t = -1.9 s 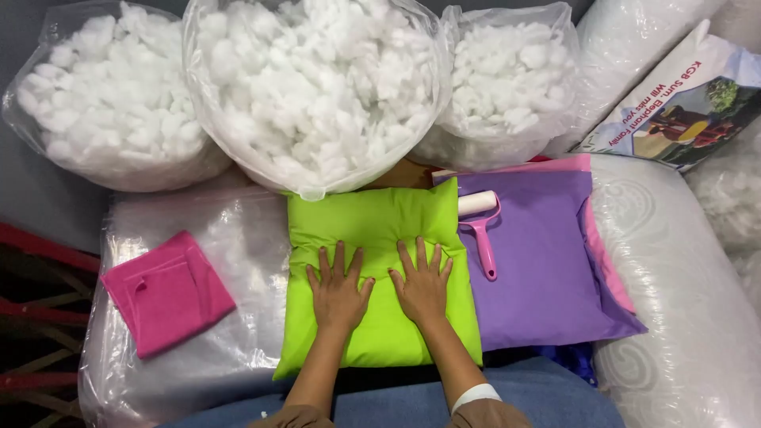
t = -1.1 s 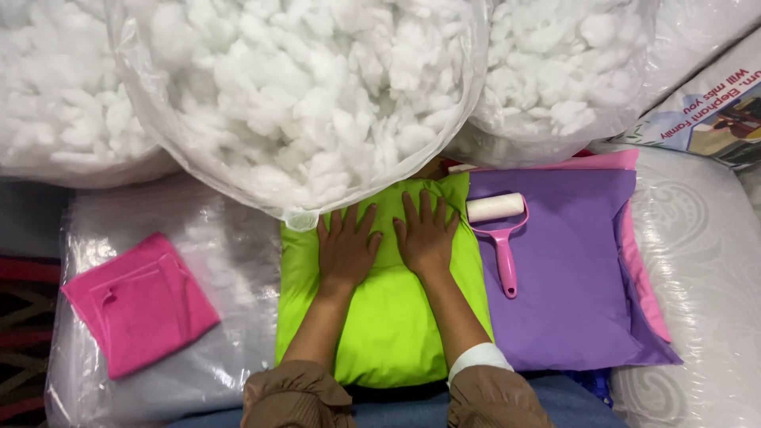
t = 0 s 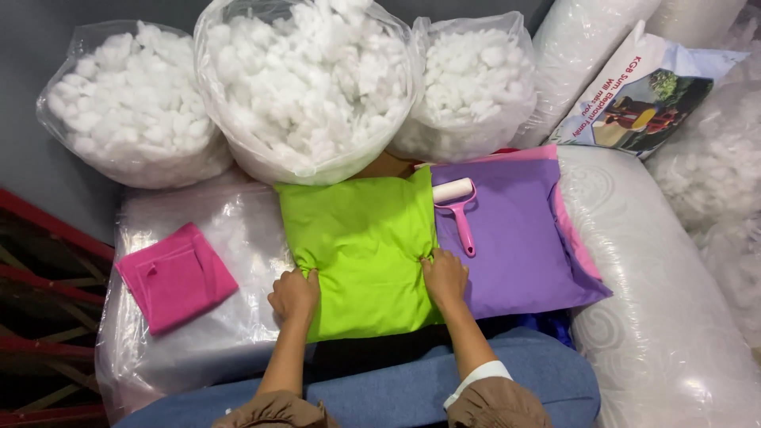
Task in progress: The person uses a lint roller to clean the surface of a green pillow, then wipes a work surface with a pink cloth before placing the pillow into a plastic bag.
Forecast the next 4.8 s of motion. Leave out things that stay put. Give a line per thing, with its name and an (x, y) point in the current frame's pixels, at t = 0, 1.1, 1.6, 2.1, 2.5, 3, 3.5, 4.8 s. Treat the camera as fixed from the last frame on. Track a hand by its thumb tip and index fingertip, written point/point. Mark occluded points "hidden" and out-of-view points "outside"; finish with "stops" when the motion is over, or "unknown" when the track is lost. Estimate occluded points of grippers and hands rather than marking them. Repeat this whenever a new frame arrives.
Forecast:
green pillow: (363, 256) (358, 260) (357, 253) (348, 245) (355, 252) stops
pink lint roller: (457, 206) (457, 206) (457, 206) (457, 206) (452, 196) (453, 253) (435, 272) (417, 203)
left hand: (317, 271)/(302, 276) (349, 268)/(334, 250) (340, 221)/(318, 204) (341, 233)/(319, 214) (338, 271)/(322, 252) (316, 278)/(303, 260) (344, 284)/(330, 262) (301, 241)/(281, 225)
right hand: (421, 261)/(432, 253) (368, 257)/(374, 238) (355, 206)/(367, 191) (413, 208)/(423, 187) (467, 222)/(476, 216) (479, 261)/(476, 249) (465, 281)/(458, 266) (443, 210)/(439, 197)

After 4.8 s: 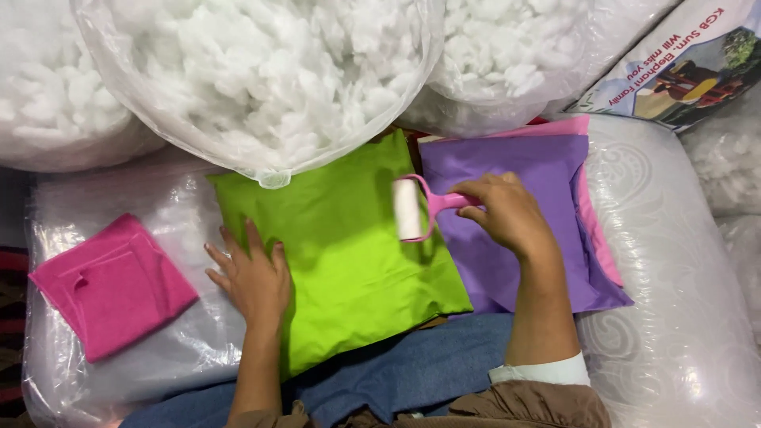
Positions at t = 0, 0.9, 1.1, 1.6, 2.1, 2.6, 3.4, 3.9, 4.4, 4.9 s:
green pillow: (345, 252) (342, 250) (334, 249) (341, 249) (339, 248) (332, 252) (331, 247) (337, 259) (386, 287) (374, 277)
pink lint roller: (426, 206) (418, 168) (347, 192) (378, 175) (434, 158) (449, 245) (474, 268) (390, 252) (411, 248) (410, 234)
left hand: (276, 246)/(249, 223) (259, 214)/(229, 196) (291, 200)/(272, 187) (286, 204)/(265, 192) (241, 203)/(207, 195) (284, 288)/(244, 268) (284, 297)/(251, 277) (259, 249)/(255, 250) (382, 371)/(367, 383) (303, 286)/(274, 255)
right hand: (459, 215)/(453, 196) (450, 181)/(447, 161) (378, 197)/(372, 179) (409, 181)/(407, 165) (460, 173)/(461, 152) (483, 255)/(478, 234) (507, 273)/(499, 255) (418, 272)/(414, 257) (436, 215)/(434, 211) (434, 256)/(431, 247)

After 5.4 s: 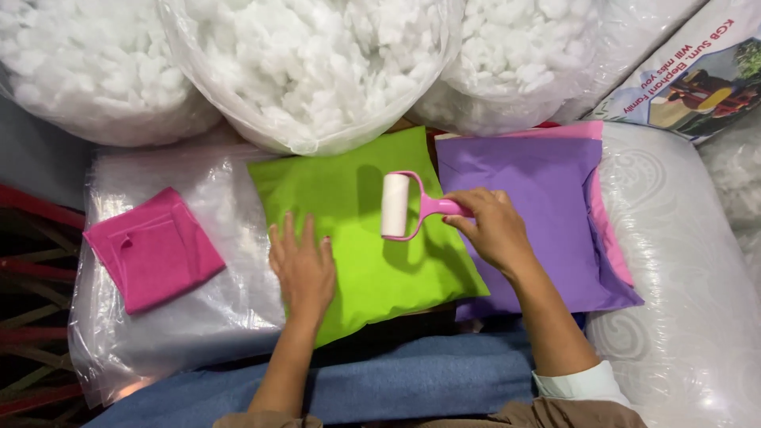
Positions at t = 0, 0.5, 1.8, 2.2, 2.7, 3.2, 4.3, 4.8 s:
pink lint roller: (414, 206) (407, 266) (425, 287) (427, 270) (393, 233) (396, 188) (491, 238) (414, 255)
left hand: (325, 240)/(311, 217) (351, 262)/(338, 235) (377, 273)/(356, 244) (352, 257)/(328, 232) (344, 228)/(324, 207) (328, 210)/(310, 190) (301, 238)/(283, 222) (320, 193)/(300, 179)
right hand: (445, 221)/(446, 201) (436, 271)/(430, 255) (461, 292)/(452, 274) (459, 276)/(453, 256) (423, 234)/(416, 219) (420, 193)/(418, 180) (521, 257)/(521, 241) (435, 283)/(433, 269)

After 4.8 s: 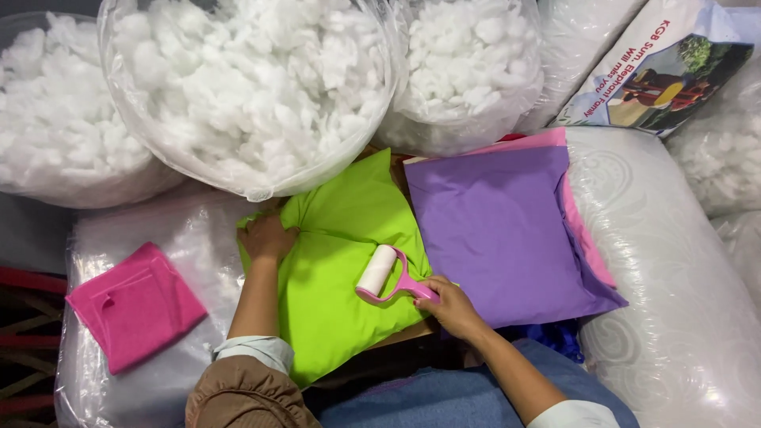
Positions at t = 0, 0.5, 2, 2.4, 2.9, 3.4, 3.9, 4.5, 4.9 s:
green pillow: (342, 264) (388, 267) (332, 263) (330, 271) (328, 273) (322, 268) (327, 266) (335, 276) (334, 268)
pink lint roller: (392, 278) (441, 230) (394, 280) (442, 278) (434, 294) (384, 291) (350, 256) (419, 189) (376, 233)
left hand: (297, 228)/(277, 216) (318, 332)/(310, 308) (318, 295)/(294, 275) (334, 317)/(305, 294) (349, 310)/(325, 284) (313, 274)/(286, 257) (295, 258)/(274, 243) (268, 264)/(245, 250) (304, 306)/(298, 315)
right hand: (415, 304)/(413, 290) (485, 238)/(477, 218) (427, 282)/(423, 261) (473, 285)/(468, 266) (467, 299)/(460, 281) (413, 290)/(408, 273) (375, 253)/(371, 239) (440, 202)/(446, 187) (398, 258)/(401, 246)

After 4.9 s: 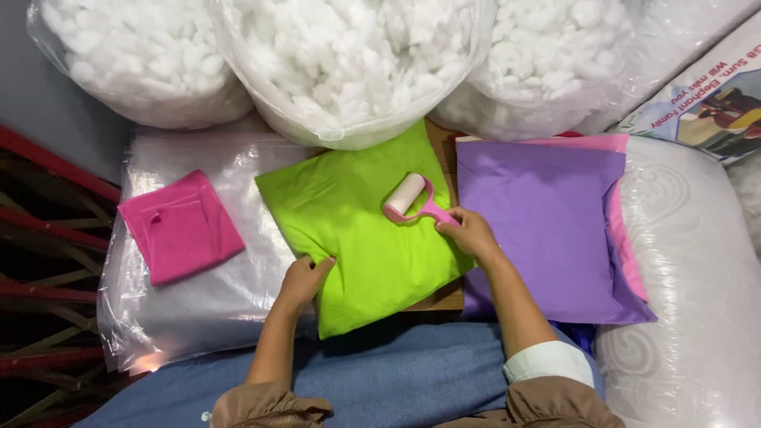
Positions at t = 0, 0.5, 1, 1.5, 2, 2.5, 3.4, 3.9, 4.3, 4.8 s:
green pillow: (371, 228) (412, 255) (383, 256) (387, 254) (391, 256) (416, 210) (366, 224) (372, 221) (371, 222) (376, 230)
pink lint roller: (419, 202) (479, 174) (480, 207) (496, 202) (495, 192) (510, 178) (419, 257) (427, 218) (408, 197) (402, 206)
left hand: (337, 258)/(327, 266) (301, 212)/(285, 196) (300, 268)/(287, 250) (334, 219)/(311, 198) (323, 204)/(303, 181) (337, 201)/(323, 183) (355, 247)/(337, 223) (344, 228)/(326, 206) (345, 202)/(328, 179) (312, 223)/(305, 200)
right hand: (436, 230)/(440, 220) (507, 217)/(506, 212) (507, 231)/(508, 221) (523, 212)/(526, 199) (522, 210)/(526, 199) (541, 208)/(524, 194) (444, 263)/(442, 248) (455, 224)/(452, 209) (434, 205)/(436, 193) (431, 226)/(428, 216)

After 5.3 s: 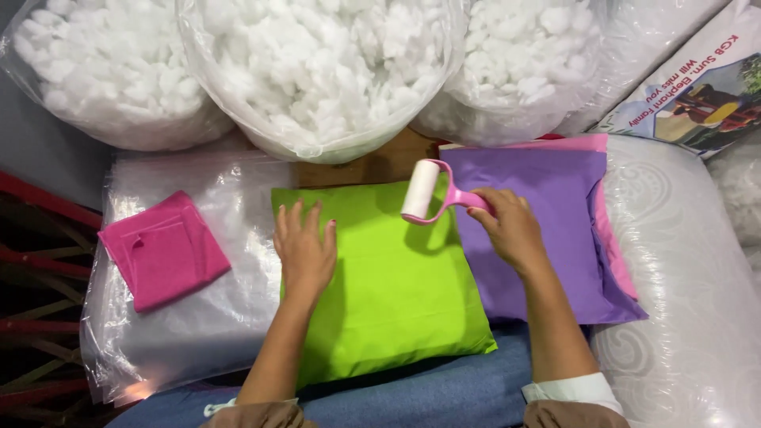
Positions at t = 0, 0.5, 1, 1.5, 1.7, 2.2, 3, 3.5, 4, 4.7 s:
green pillow: (383, 279) (380, 279) (380, 275) (419, 269) (450, 214) (365, 268) (371, 246) (367, 244) (373, 245) (408, 253)
pink lint roller: (439, 194) (436, 175) (471, 261) (499, 315) (615, 305) (450, 282) (460, 230) (487, 264) (499, 260) (468, 253)
left hand: (330, 223)/(319, 204) (348, 212)/(328, 191) (380, 206)/(369, 183) (440, 220)/(442, 208) (395, 217)/(391, 193) (288, 275)/(274, 256) (315, 263)/(295, 242) (328, 276)/(305, 254) (321, 245)/(307, 227) (341, 235)/(322, 237)
right hand: (467, 211)/(469, 193) (463, 188)/(466, 174) (508, 267)/(494, 261) (537, 307)/(515, 298) (609, 271)/(587, 249) (490, 277)/(466, 275) (481, 231)/(484, 220) (517, 273)/(514, 257) (534, 277)/(527, 261) (504, 256)/(496, 245)

